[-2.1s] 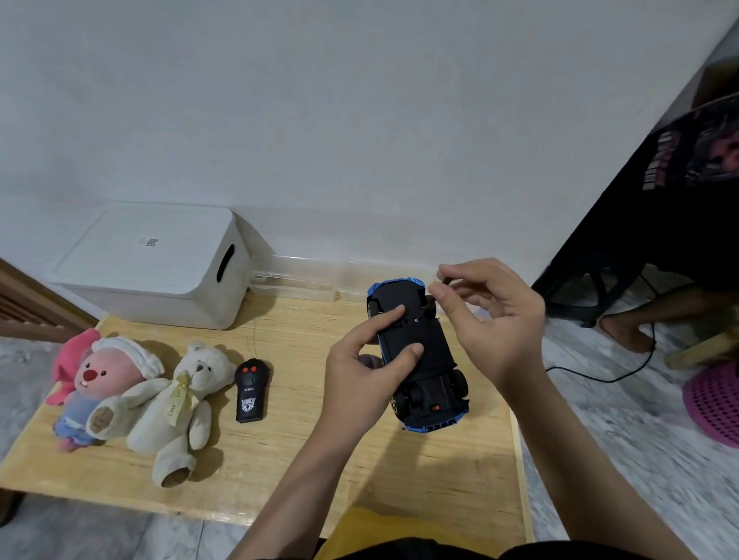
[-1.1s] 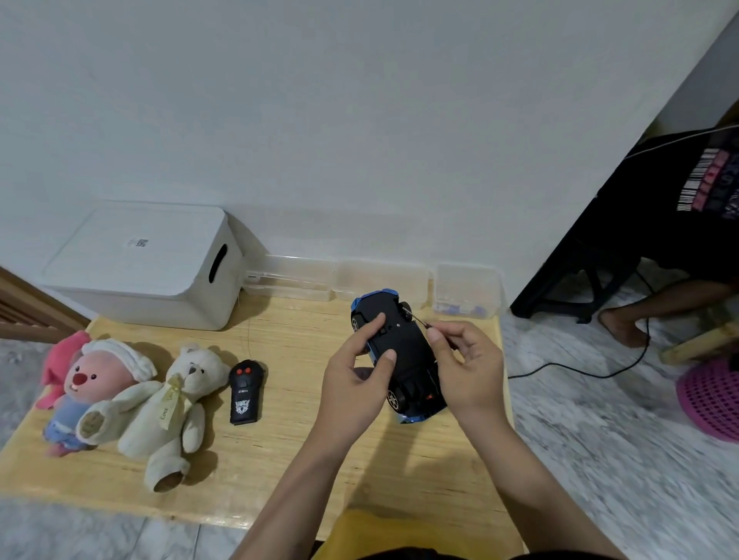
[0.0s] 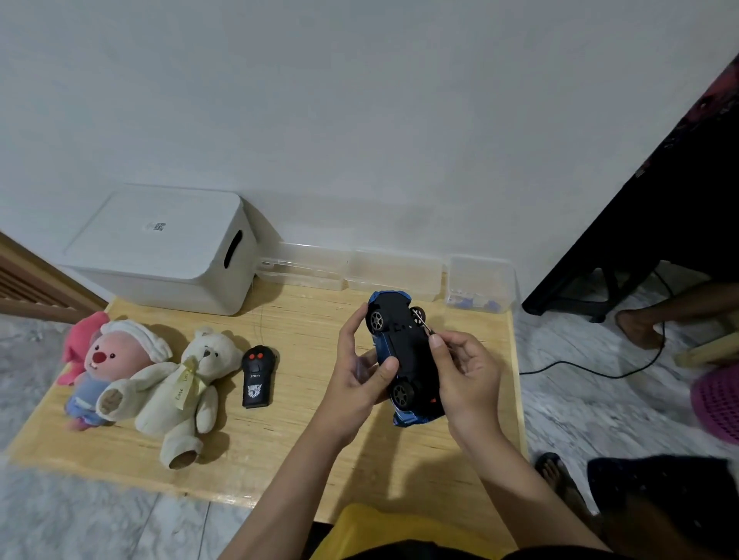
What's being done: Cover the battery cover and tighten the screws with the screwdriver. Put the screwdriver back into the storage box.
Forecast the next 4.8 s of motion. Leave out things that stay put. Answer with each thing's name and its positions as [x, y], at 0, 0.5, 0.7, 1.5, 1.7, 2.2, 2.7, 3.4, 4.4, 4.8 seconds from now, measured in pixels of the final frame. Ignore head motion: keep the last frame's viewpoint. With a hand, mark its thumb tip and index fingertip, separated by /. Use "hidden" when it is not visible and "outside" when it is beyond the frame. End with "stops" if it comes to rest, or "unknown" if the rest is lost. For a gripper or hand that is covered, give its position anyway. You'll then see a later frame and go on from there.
blue toy car: [404, 358] [361, 382] [360, 387] [352, 384] stops
small screwdriver: [428, 330] [434, 341] [432, 343] [393, 321] [355, 294] [335, 258] [335, 233] [314, 267] hidden hidden
left hand: [398, 360]/[371, 306] [380, 374]/[375, 324] [373, 382]/[373, 335] [360, 346]/[330, 306] [325, 303]/[303, 269] [295, 265]/[291, 237] [295, 272]/[281, 234] [294, 274]/[282, 223] [293, 283]/[292, 265] [293, 287]/[292, 270]
right hand: [433, 337]/[431, 332] [438, 349]/[438, 347] [436, 350]/[435, 348] [392, 325]/[389, 318] [360, 300]/[353, 296] [335, 264]/[329, 260] [335, 239]/[331, 236] [316, 265]/[313, 264] [331, 274]/[320, 266] [334, 282]/[317, 270]

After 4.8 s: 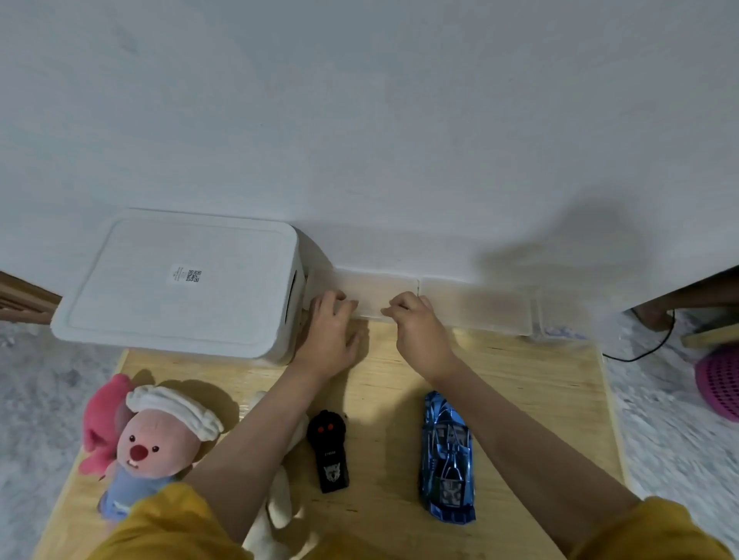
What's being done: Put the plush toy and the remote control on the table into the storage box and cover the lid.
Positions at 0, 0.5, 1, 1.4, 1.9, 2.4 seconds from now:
white storage box lid: [181, 281] [181, 281] [181, 281] [185, 281] [175, 279] [197, 260]
left hand: [359, 333]/[351, 308] [342, 370]/[334, 336] [164, 341]/[123, 304] [152, 336]/[79, 288] [132, 340]/[45, 270] [129, 349]/[19, 253]
right hand: [406, 324]/[383, 308] [382, 341]/[367, 321] [252, 348]/[260, 326] [239, 361]/[263, 316] [226, 338]/[266, 301] [281, 341]/[311, 294]

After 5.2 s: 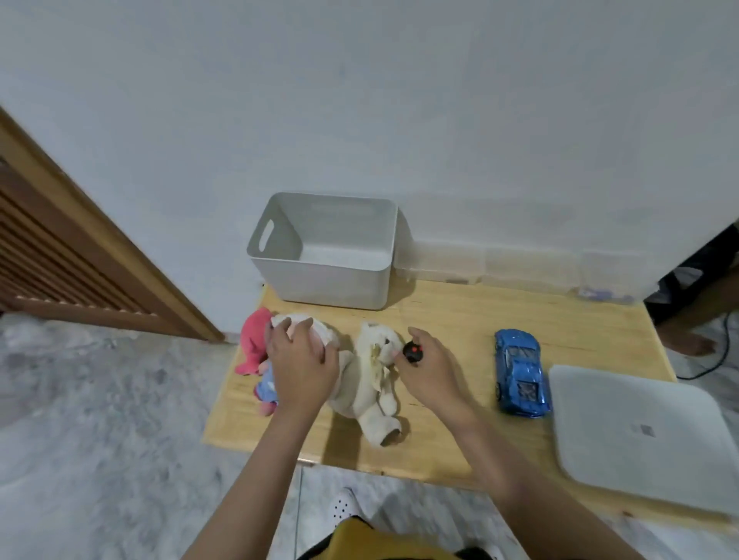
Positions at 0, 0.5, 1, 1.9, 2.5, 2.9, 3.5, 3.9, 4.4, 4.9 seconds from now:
pink plush doll in blue dress: [291, 360] [302, 357] [298, 358] [291, 187] [324, 250] stops
white teddy bear: [367, 380] [352, 380] [345, 386] [347, 185] [355, 251] [356, 253] [362, 239] stops
pink dolphin plush: [253, 339] [253, 339] [253, 339] [253, 339] [253, 339] [253, 339] [263, 322] [272, 349] [292, 320] [278, 227]
black remote control: [415, 357] [415, 357] [415, 357] [415, 357] [415, 357] [415, 357] [411, 360] [414, 386] [424, 371] [374, 254]
left hand: [329, 343]/[308, 325] [308, 356]/[309, 316] [309, 358]/[306, 321] [302, 183]/[287, 150] [323, 254]/[319, 235] [326, 256]/[320, 236] [269, 331]/[258, 311] [283, 360]/[264, 332] [308, 327]/[282, 291] [291, 234]/[271, 203]
right hand: [394, 347]/[409, 325] [354, 358]/[383, 334] [351, 362]/[378, 333] [360, 165]/[369, 117] [367, 242]/[360, 216] [361, 245]/[358, 219] [406, 366]/[415, 338] [404, 394]/[415, 367] [410, 379]/[427, 349] [362, 263]/[374, 232]

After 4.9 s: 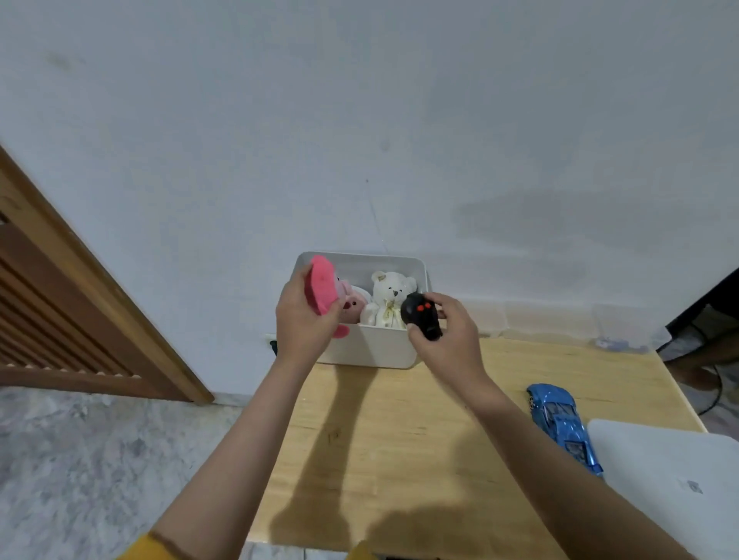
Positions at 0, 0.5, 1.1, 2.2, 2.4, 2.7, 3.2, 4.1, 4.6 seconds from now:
white storage box lid: [679, 486] [679, 486] [679, 486] [679, 486] [679, 486] [646, 480] [655, 449] [365, 286] [364, 292]
pink dolphin plush: [324, 291] [322, 290] [326, 304] [306, 308] [306, 308] [306, 308] [306, 308] hidden hidden
black remote control: [423, 316] [380, 305] [377, 321] [382, 317] [382, 317] [382, 317] hidden hidden hidden
left hand: [342, 298]/[324, 268] [334, 291]/[320, 273] [327, 295]/[316, 299] [470, 393]/[449, 362] [604, 442]/[577, 403] [692, 541]/[630, 495] [704, 507]/[651, 465] [328, 299]/[301, 296] [322, 300]/[299, 301]
right hand: [413, 326]/[423, 295] [380, 312]/[375, 299] [371, 325]/[373, 315] [520, 400]/[520, 374] [651, 461]/[648, 432] outside outside [375, 329]/[414, 281] [360, 327]/[398, 288]

